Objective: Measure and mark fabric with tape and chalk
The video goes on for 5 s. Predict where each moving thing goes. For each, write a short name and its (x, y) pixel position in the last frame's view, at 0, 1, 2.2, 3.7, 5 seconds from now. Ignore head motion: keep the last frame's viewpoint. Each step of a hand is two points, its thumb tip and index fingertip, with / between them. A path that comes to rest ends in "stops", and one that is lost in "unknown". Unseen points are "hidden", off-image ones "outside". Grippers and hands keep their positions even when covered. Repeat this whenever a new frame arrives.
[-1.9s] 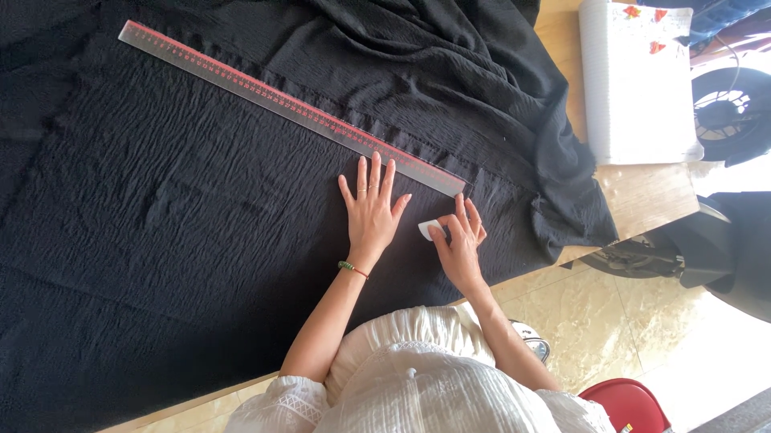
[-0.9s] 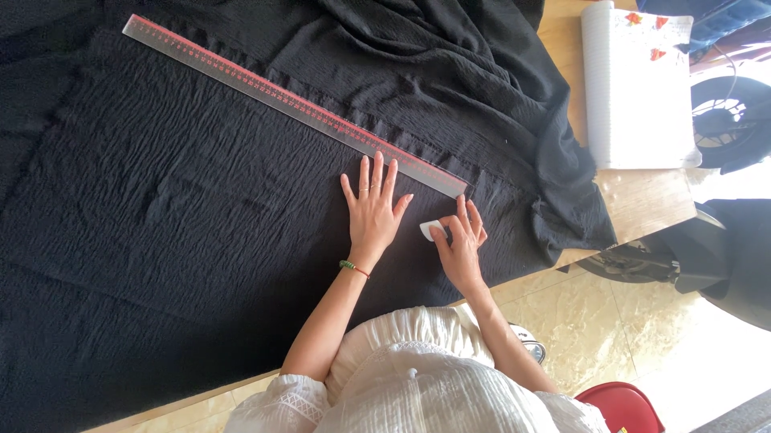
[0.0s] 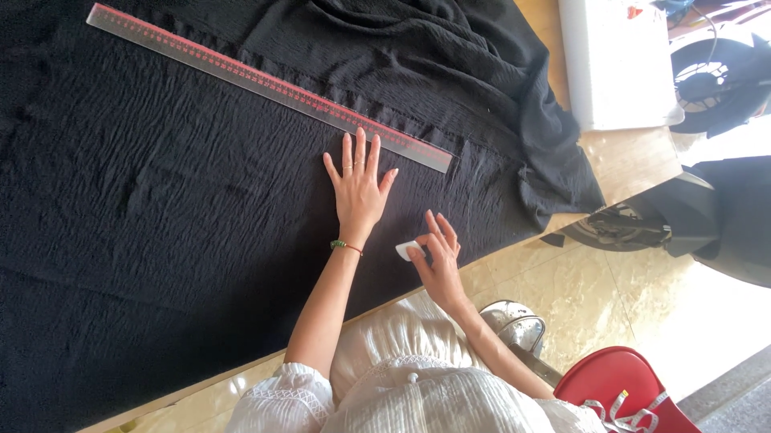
white tailor's chalk: (408, 250) (397, 229) (374, 205) (374, 205) (268, 250)
left hand: (396, 170)/(378, 136) (404, 169)/(388, 132) (402, 167)/(386, 130) (403, 167)/(386, 131) (269, 187)/(260, 169)
right hand: (407, 251)/(415, 249) (393, 228)/(398, 227) (375, 201)/(370, 204) (374, 201)/(370, 204) (267, 246)/(270, 244)

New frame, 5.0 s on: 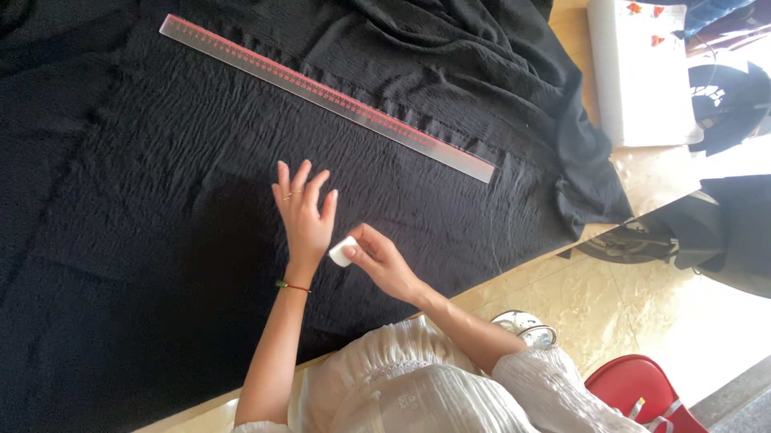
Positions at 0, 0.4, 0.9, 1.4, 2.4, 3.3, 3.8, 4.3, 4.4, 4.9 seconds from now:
clear ruler with red edge: (326, 99) (326, 99) (326, 99) (326, 99) (326, 99) (310, 90) (317, 103) (336, 111) (335, 104) (320, 104)
white tailor's chalk: (343, 251) (327, 230) (337, 221) (339, 224) (326, 204) outside (331, 82) (482, 152) (519, 173) (519, 179)
left hand: (336, 193)/(329, 175) (308, 163)/(292, 139) (354, 137)/(339, 102) (355, 134)/(339, 101) (344, 137)/(326, 102) (226, 48)/(184, 31) (228, 54)/(186, 32) (234, 44)/(192, 26) (208, 30)/(178, 17) (184, 36)/(160, 34)
right hand: (344, 247)/(343, 246) (326, 226)/(327, 227) (335, 217)/(337, 218) (339, 221)/(341, 223) (324, 199)/(327, 196) outside (223, 28)/(225, 29) (480, 150)/(480, 158) (518, 171)/(516, 175) (522, 178)/(514, 174)

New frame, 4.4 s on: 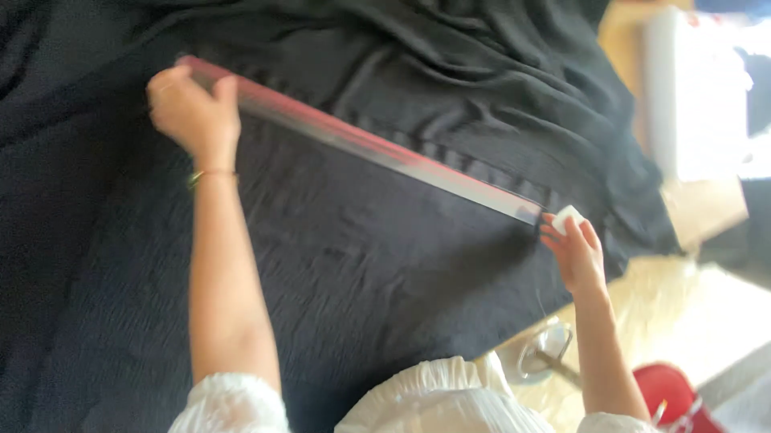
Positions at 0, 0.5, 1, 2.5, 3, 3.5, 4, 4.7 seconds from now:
clear ruler with red edge: (361, 143) (352, 143) (337, 188) (349, 232) (357, 222) (361, 221) (356, 215) (303, 209)
white tailor's chalk: (566, 220) (569, 231) (565, 255) (541, 283) (539, 273) (514, 284) (390, 241) (145, 204)
left hand: (225, 85)/(191, 76) (193, 81)/(168, 84) (163, 134)/(137, 139) (154, 215)/(140, 216) (182, 213)/(160, 208) (185, 211)/(163, 209) (229, 198)/(210, 208) (226, 198)/(176, 201)
right hand: (565, 218)/(562, 221) (572, 231)/(563, 226) (568, 256)/(558, 248) (551, 284)/(540, 260) (547, 274)/(545, 250) (519, 284)/(509, 285) (392, 243)/(393, 244) (136, 188)/(145, 192)

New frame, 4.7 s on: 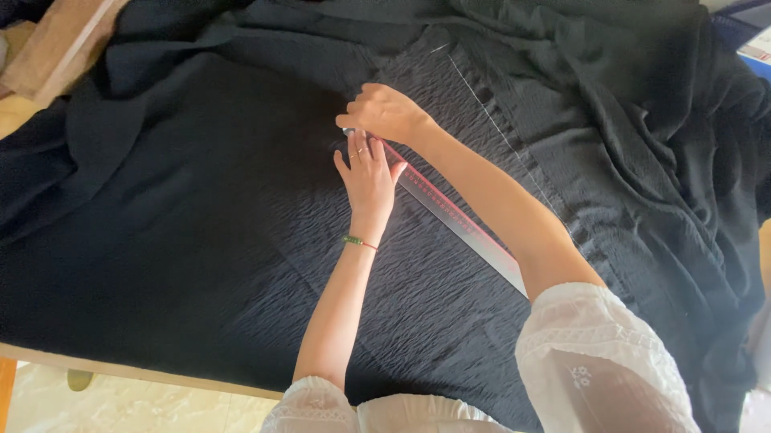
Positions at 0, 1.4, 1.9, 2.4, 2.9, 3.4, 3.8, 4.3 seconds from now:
clear ruler with red edge: (443, 210) (492, 259) (482, 296) (467, 296) (432, 287) (392, 268) (416, 278) (448, 292)
white tailor's chalk: (348, 131) (646, 422) outside (627, 427) (380, 254) (276, 213) (386, 159) (619, 410)
left hand: (405, 165)/(374, 144) (366, 143)/(356, 137) (343, 204)/(331, 191) (331, 214)/(316, 202) (340, 222)/(320, 210) (342, 229)/(310, 212) (344, 230)/(313, 209) (319, 214)/(307, 202)
right hand: (351, 117)/(357, 123) (649, 423)/(642, 410) outside (633, 428)/(620, 425) (387, 258)/(386, 252) (281, 201)/(289, 206) (410, 162)/(406, 175) (624, 414)/(615, 402)

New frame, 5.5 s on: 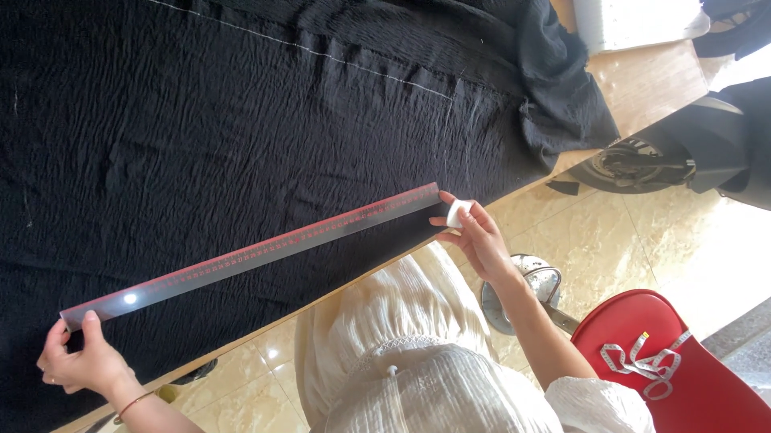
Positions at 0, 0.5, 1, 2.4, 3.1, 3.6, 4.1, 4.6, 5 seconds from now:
clear ruler with red edge: (252, 256) (215, 277) (194, 295) (234, 275) (251, 320) (251, 319) (229, 345) (212, 354) (223, 343)
white tailor's chalk: (459, 213) (364, 207) (56, 346) (450, 233) (421, 212) (420, 230) (153, 343) (93, 415) hidden
left hand: (91, 316)/(71, 320) (85, 327)/(80, 330) (137, 307)/(92, 326) (104, 319)/(78, 328) (154, 393)/(149, 410) (141, 392)/(129, 407) (147, 387)/(116, 390) (166, 365)/(140, 377) (171, 358)/(140, 373)
right hand: (462, 211)/(450, 213) (365, 209)/(366, 207) (52, 347)/(62, 337) (450, 233)/(443, 224) (421, 205)/(415, 203) (414, 231)/(415, 218) (157, 343)/(149, 339) (75, 412)/(93, 401) (45, 359)/(49, 360)

